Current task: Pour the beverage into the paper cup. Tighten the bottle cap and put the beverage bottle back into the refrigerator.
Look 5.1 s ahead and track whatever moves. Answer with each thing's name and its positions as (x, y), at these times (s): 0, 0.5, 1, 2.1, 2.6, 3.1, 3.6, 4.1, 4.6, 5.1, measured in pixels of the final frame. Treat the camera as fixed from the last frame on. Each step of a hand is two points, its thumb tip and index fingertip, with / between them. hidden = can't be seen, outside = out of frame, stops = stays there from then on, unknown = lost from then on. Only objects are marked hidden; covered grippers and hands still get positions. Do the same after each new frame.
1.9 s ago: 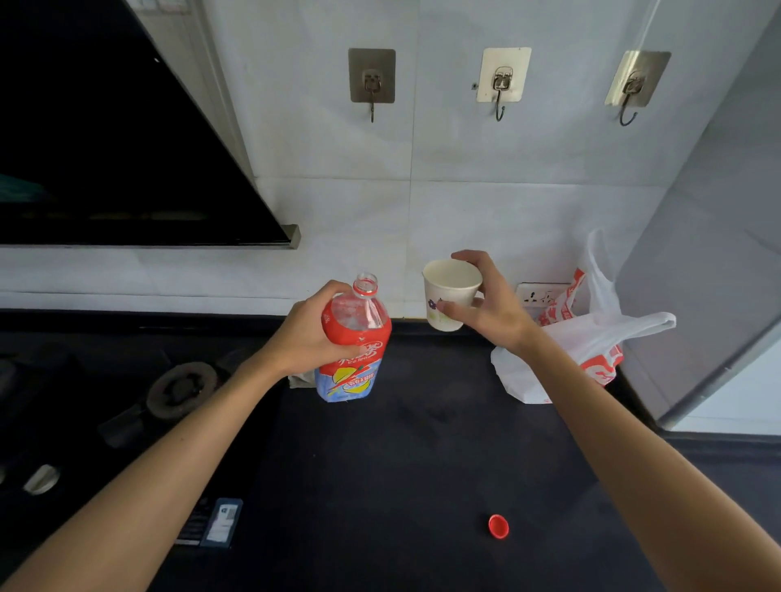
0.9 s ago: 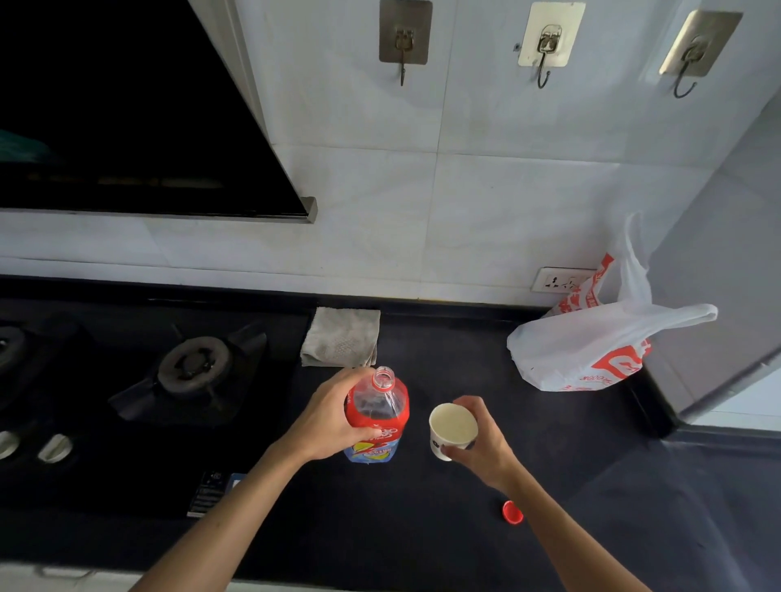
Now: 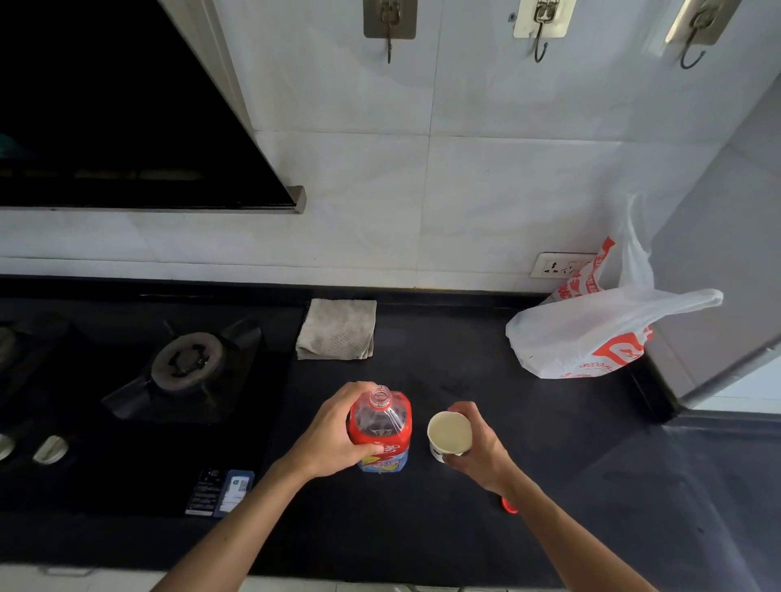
red bottle cap: (509, 504) (509, 504) (512, 501) (371, 389) (374, 396) stops
right hand: (440, 462)/(450, 415) (474, 466)/(483, 403) (495, 510)/(510, 483) (374, 398)/(367, 374) (378, 398)/(366, 389) (373, 401)/(364, 388) (361, 394)/(370, 362) (353, 393)/(402, 382) (368, 395)/(379, 373) (380, 401)/(362, 376)

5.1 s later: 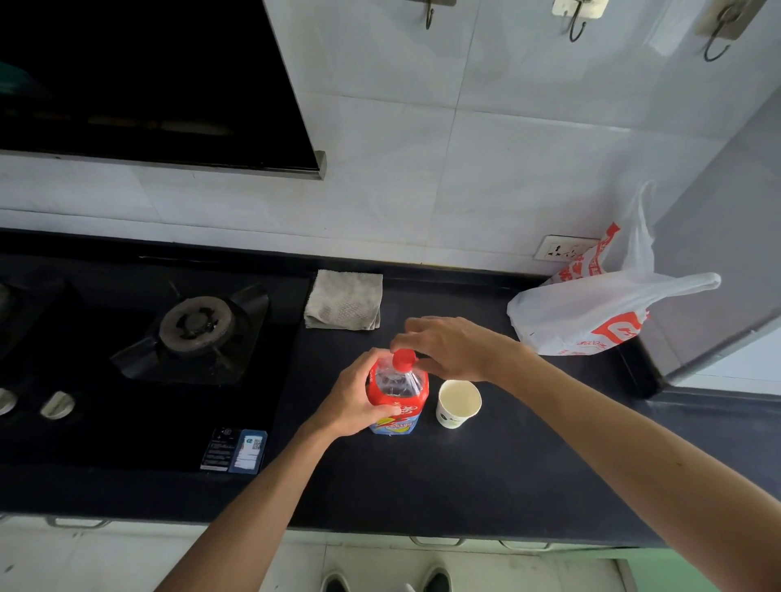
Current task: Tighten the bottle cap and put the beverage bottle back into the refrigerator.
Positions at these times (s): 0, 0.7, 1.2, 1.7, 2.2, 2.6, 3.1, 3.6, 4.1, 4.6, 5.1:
red-labeled iced tea bottle: (398, 395) (397, 395) (394, 396) (396, 394) (367, 363) (342, 303) (339, 313) (80, 475) hidden hidden hidden
red bottle cap: (404, 359) (403, 360) (404, 356) (404, 359) (374, 311) (353, 229) (330, 203) outside hidden hidden hidden
left hand: (401, 409)/(396, 361) (403, 408)/(395, 360) (403, 408)/(396, 363) (403, 416)/(392, 354) (326, 356)/(335, 346) (272, 303)/(309, 315) (242, 330)/(292, 336) outside/(64, 483) unknown
right hand: (404, 363)/(385, 340) (398, 368)/(384, 342) (393, 352)/(420, 353) (388, 410)/(398, 353) (366, 372)/(376, 313) (345, 306)/(354, 239) (340, 311)/(329, 223) (64, 461)/outside unknown

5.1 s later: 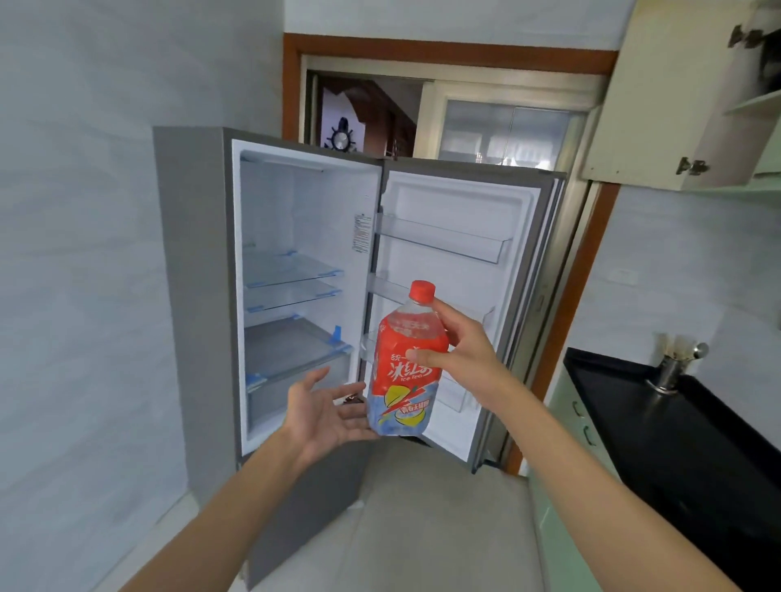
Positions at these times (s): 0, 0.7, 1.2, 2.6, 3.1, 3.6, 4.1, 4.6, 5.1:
red-labeled iced tea bottle: (408, 366) (387, 297) (378, 284) (302, 241) (289, 236) (282, 239) (279, 240) stops
red bottle cap: (422, 292) (395, 243) (383, 236) (305, 205) (290, 204) (283, 207) (279, 209) stops
left hand: (339, 369)/(371, 391) (328, 308)/(356, 325) (326, 292)/(352, 309) (264, 254)/(280, 263) (255, 251)/(267, 259) (254, 249)/(262, 258) (253, 247)/(261, 254) (272, 245)/(263, 252) (279, 267)/(260, 257)
right hand: (406, 352)/(415, 301) (386, 284)/(387, 255) (377, 271)/(377, 246) (301, 232)/(301, 212) (287, 228)/(287, 210) (281, 231)/(280, 214) (277, 232)/(275, 216) (276, 235)/(279, 221) (292, 267)/(292, 252)

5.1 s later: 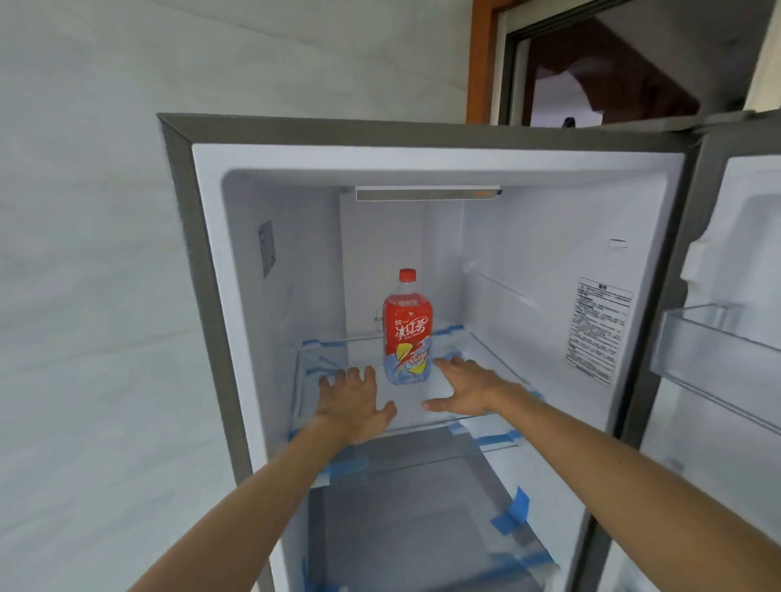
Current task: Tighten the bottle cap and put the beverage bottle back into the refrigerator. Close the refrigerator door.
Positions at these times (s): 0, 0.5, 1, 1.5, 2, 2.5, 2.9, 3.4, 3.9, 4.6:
gray refrigerator door: (714, 391) (714, 391) (714, 391) (714, 391) (714, 391) (714, 391) (714, 391) (714, 391) (714, 391) outside
left hand: (391, 402)/(365, 371) (381, 475)/(358, 431) (406, 563)/(372, 484) outside outside unknown
right hand: (419, 403)/(430, 358) (424, 482)/(448, 416) (474, 578)/(495, 479) outside outside unknown

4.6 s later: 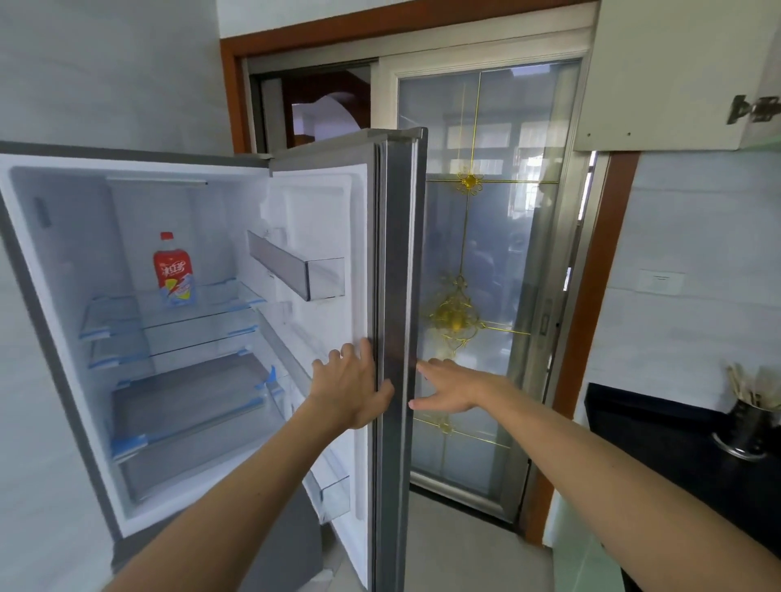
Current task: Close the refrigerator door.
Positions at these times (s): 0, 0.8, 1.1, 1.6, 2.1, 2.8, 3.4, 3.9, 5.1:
gray refrigerator door: (342, 342) (238, 355) (204, 355) (169, 337) (163, 306) (166, 290) (161, 279) (152, 275) (54, 315)
left hand: (389, 377)/(363, 342) (200, 406)/(174, 370) (140, 403)/(110, 365) (73, 383)/(45, 359) (49, 361)/(25, 344) (44, 350)/(16, 324) (44, 345)/(22, 326) (47, 348)/(23, 327) outside
right hand: (408, 403)/(412, 359) (250, 392)/(233, 335) (174, 359)/(147, 300) (64, 291)/(69, 231) (8, 258)/(6, 197) (5, 256)/outside (8, 251)/outside (10, 251)/outside outside

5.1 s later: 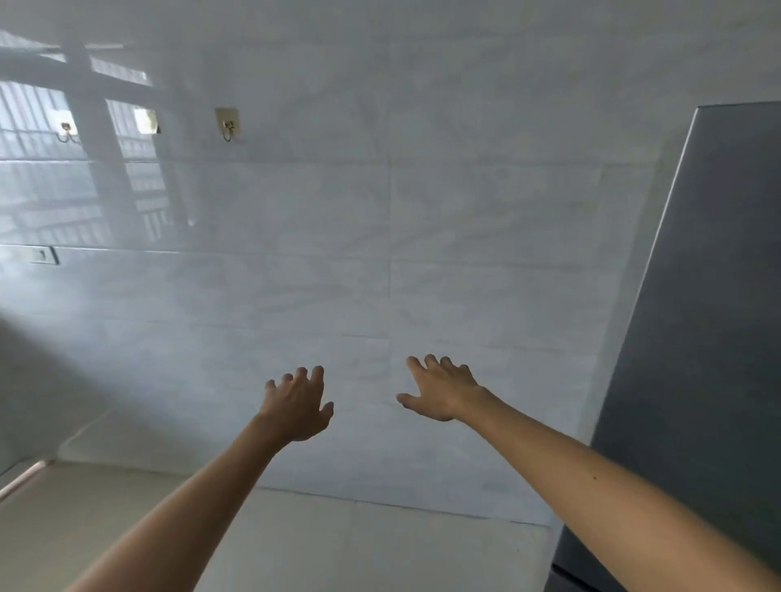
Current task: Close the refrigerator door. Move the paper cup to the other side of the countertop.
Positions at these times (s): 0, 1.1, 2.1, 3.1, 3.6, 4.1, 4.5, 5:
left hand: (333, 400)/(315, 376) outside unknown
right hand: (400, 393)/(413, 361) outside unknown

